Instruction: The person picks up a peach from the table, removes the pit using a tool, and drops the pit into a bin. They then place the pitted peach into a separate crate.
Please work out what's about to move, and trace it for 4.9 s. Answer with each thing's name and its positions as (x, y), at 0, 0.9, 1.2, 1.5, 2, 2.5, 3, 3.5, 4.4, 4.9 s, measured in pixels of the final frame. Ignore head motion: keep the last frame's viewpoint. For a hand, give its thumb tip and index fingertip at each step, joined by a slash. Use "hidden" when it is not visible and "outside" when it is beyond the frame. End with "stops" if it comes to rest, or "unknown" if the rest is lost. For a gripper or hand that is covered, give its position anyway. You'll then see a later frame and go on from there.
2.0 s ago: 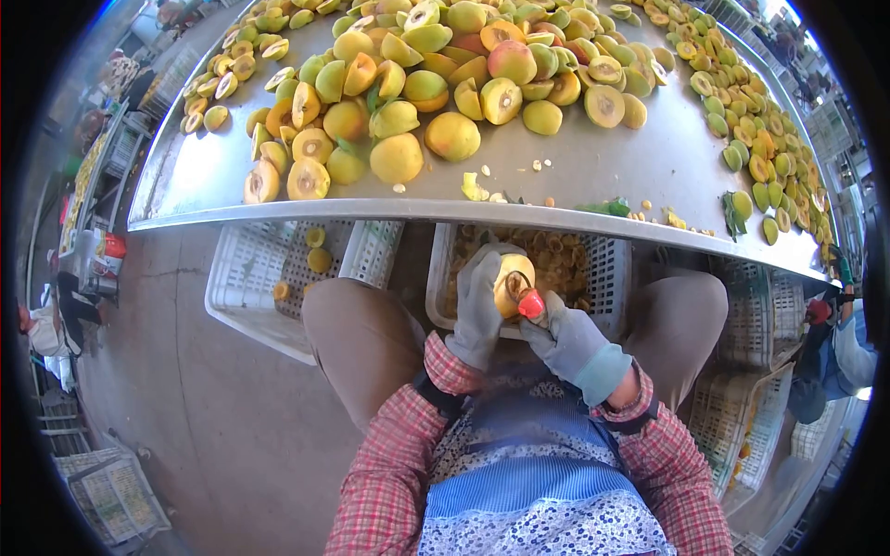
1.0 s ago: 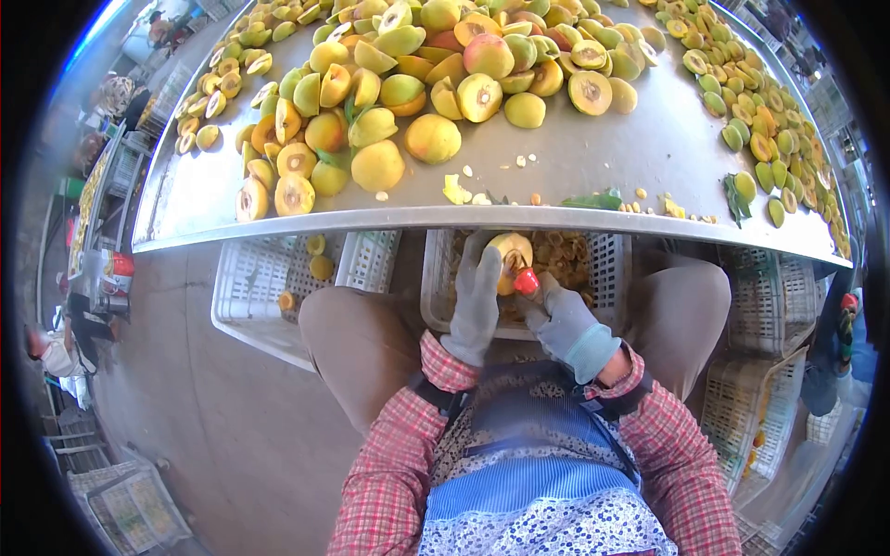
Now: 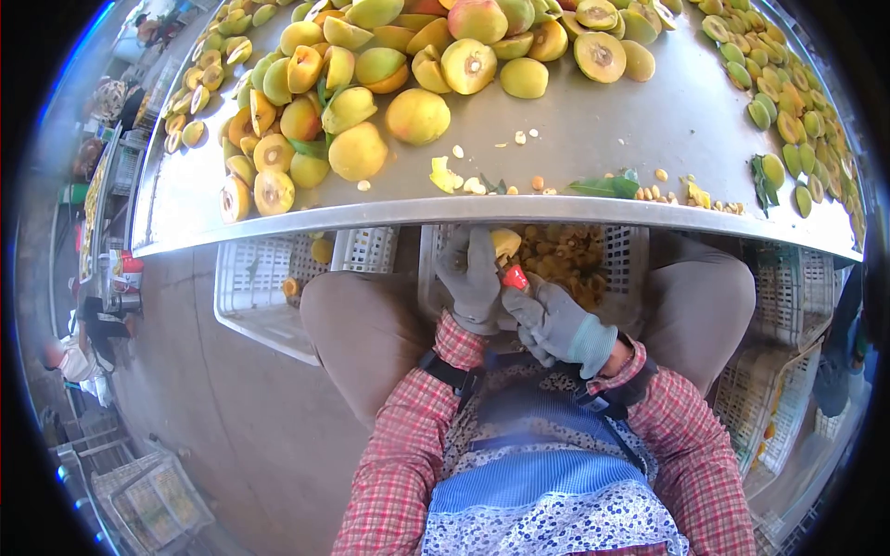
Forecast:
red-collared pitting tool: (516, 279) (514, 293) (500, 298) (507, 298) (549, 304) (322, 141) (430, 48) (589, 276) (522, 300) (525, 291)
yellow peach half: (505, 246) (507, 263) (495, 266) (505, 268) hidden hidden hidden hidden hidden hidden
yellow-green peach half: (349, 110) (349, 110) (349, 110) (349, 110) (349, 110) (374, 120) (417, 139) (504, 267) (508, 264) (512, 263)
left hand: (486, 238)/(485, 211) (509, 238)/(505, 220) (465, 219)/(513, 235) (478, 235)/(489, 220) (479, 268)/(471, 257) (282, 255)/(243, 246) (395, 287)/(375, 227) (442, 268)/(493, 225) (483, 261)/(494, 238) (489, 249)/(504, 236)
right hand: (507, 303)/(500, 293) (518, 302)/(525, 328) (501, 306)/(512, 334) (516, 311)/(522, 342) (547, 322)/(560, 307) (354, 123)/(340, 106) (428, 140)/(433, 113) (577, 305)/(580, 302) (519, 329)/(528, 313) (523, 316)/(532, 281)

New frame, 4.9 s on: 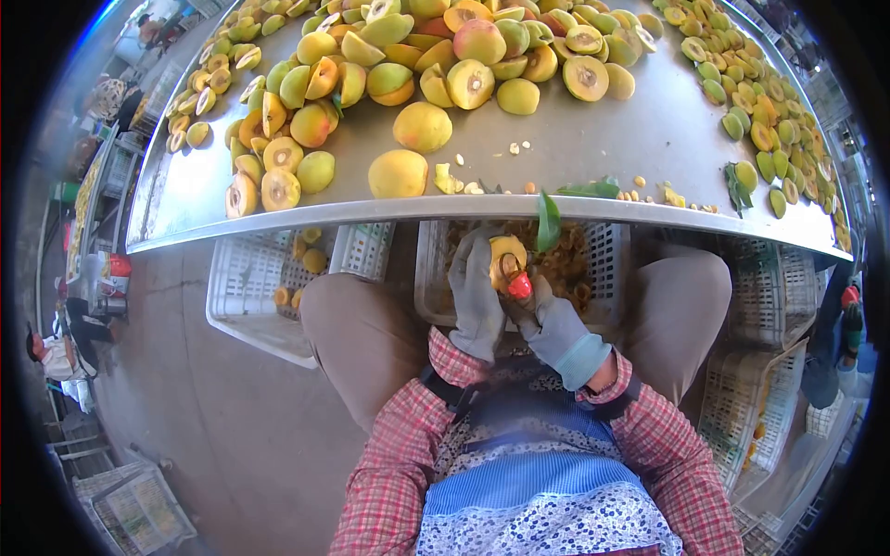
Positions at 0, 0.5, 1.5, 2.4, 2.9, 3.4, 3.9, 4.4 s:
red-collared pitting tool: (519, 286) (534, 254) (521, 285) (515, 276) (547, 246) (556, 242) (544, 257) (531, 272)
yellow-green peach half: (506, 261) (501, 246) (501, 268) (504, 247) (524, 269) (521, 263) (520, 245) (517, 250)
left hand: (487, 246)/(499, 236) (492, 232)/(490, 211) (505, 249)/(483, 206) (487, 224)/(492, 209) (515, 254)/(524, 235) (525, 271)/(528, 241) (522, 240)/(513, 214) (504, 238)/(504, 225)
right hand: (517, 310)/(524, 277) (535, 274)/(525, 269) (523, 305)/(533, 293) (518, 296)/(527, 271) (542, 289)/(536, 274) (547, 256)/(529, 258) (560, 236)/(536, 245) (531, 289)/(543, 294)

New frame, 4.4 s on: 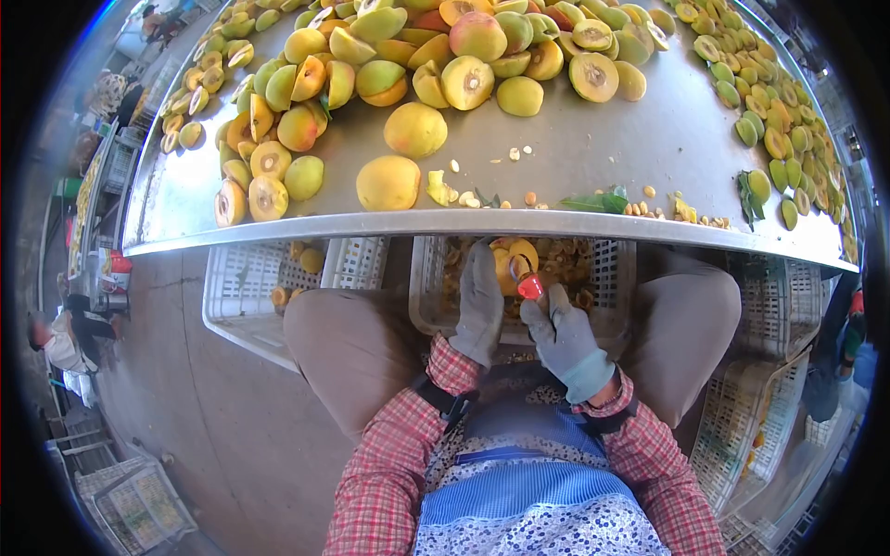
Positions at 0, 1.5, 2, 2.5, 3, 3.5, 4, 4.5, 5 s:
red-collared pitting tool: (530, 288) (511, 293) (512, 303) (515, 295) (506, 291) (531, 280) (529, 266) (343, 159) (509, 250)
yellow-green peach half: (515, 264) (499, 274) (502, 281) (509, 270) (503, 264) (489, 255) (247, 301) hidden hidden
large yellow peach half: (388, 183) (388, 183) (388, 183) (388, 183) (388, 183) (388, 183) (388, 183) (370, 189) (479, 305)
left hand: (501, 255)/(502, 237) (494, 259)/(491, 239) (487, 251)/(506, 245) (493, 237)/(502, 233) (500, 250)/(490, 228) (480, 229)/(483, 227) (268, 270)/(260, 264) (434, 280)/(438, 277) (418, 290)/(483, 257)
right hand: (529, 306)/(541, 311) (505, 311)/(503, 300) (513, 319)/(509, 326) (518, 311)/(519, 316) (511, 304)/(519, 331) (544, 298)/(541, 326) (522, 311)/(536, 280) (385, 190)/(363, 160) (500, 295)/(494, 280)

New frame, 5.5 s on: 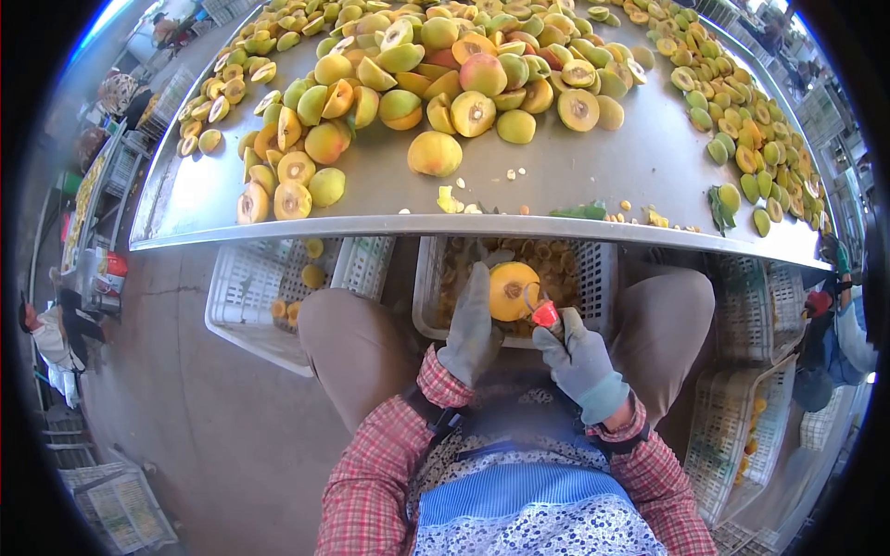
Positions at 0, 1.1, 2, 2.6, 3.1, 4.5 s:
red-collared pitting tool: (545, 316) (532, 306) (526, 285) (513, 278) (517, 279) (512, 289)
large yellow peach half: (512, 291) (515, 288) (506, 261) (498, 262) (504, 256) (508, 266)
left hand: (477, 269)/(515, 263) (508, 278)/(524, 261) (505, 256)/(496, 227) (488, 252)/(492, 243) (493, 253)/(491, 230) (499, 245)/(502, 240)
right hand: (541, 333)/(553, 332) (532, 324)/(548, 321) (528, 307)/(533, 285) (512, 293)/(507, 284) (513, 294)/(510, 283) (512, 311)/(513, 294)

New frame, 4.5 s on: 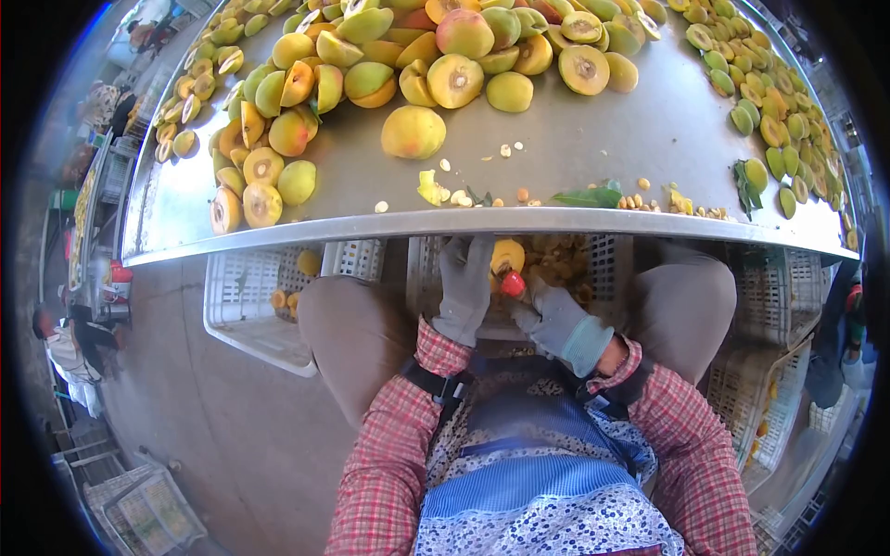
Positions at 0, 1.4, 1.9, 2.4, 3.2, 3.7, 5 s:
large yellow peach half: (506, 259) (493, 258) (501, 258) (499, 255) (505, 262) (508, 261) (479, 261)
left hand: (493, 240)/(497, 232) (467, 246)/(463, 227) (482, 246)/(469, 222) (480, 237)/(474, 222) (493, 237)/(497, 219) (505, 250)/(490, 226) (476, 238)/(486, 225)
right hand: (511, 312)/(513, 288) (491, 308)/(488, 310) (501, 301)/(499, 306) (501, 293)/(501, 291) (516, 283)/(520, 326) (521, 281)/(523, 324) (555, 224)/(561, 221)

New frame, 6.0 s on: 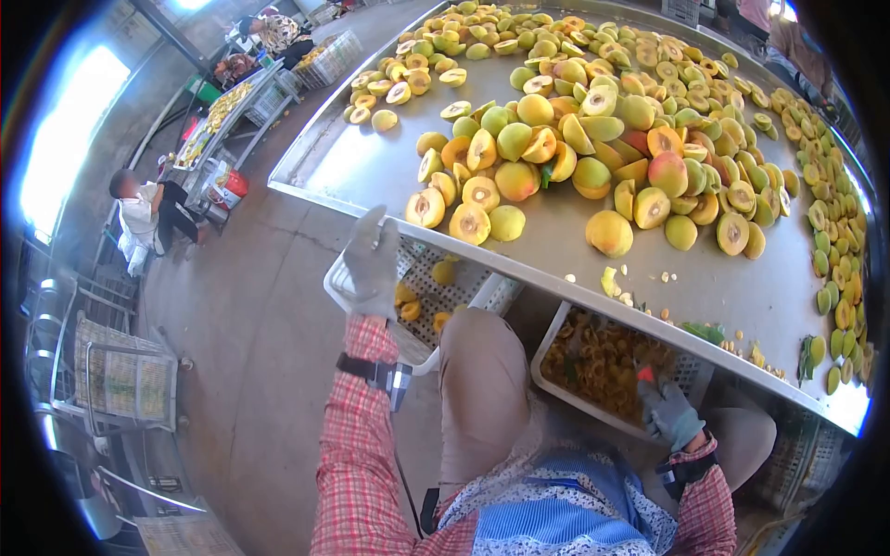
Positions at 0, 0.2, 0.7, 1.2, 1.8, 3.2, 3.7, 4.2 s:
red-collared pitting tool: (645, 375) (645, 378) (641, 374) (646, 386) (634, 392) (637, 389) (633, 385) (630, 385)
pale orange peach half: (426, 208) (430, 205) (565, 301) (637, 368) (633, 373) (637, 368) (631, 364) (629, 366)
left hand: (395, 223)/(377, 207) (436, 199)/(403, 178) (591, 310)/(567, 260) (637, 350)/(637, 341) (633, 347)/(631, 342) (642, 347)/(651, 351) (625, 341)/(637, 342) (625, 343)/(635, 341)
right hand: (644, 390)/(641, 393) (643, 396)/(646, 390) (638, 390)/(643, 390) (641, 400)/(651, 401) (631, 406)/(640, 397) (634, 400)/(630, 416) (635, 391)/(626, 414) (638, 393)/(625, 420)

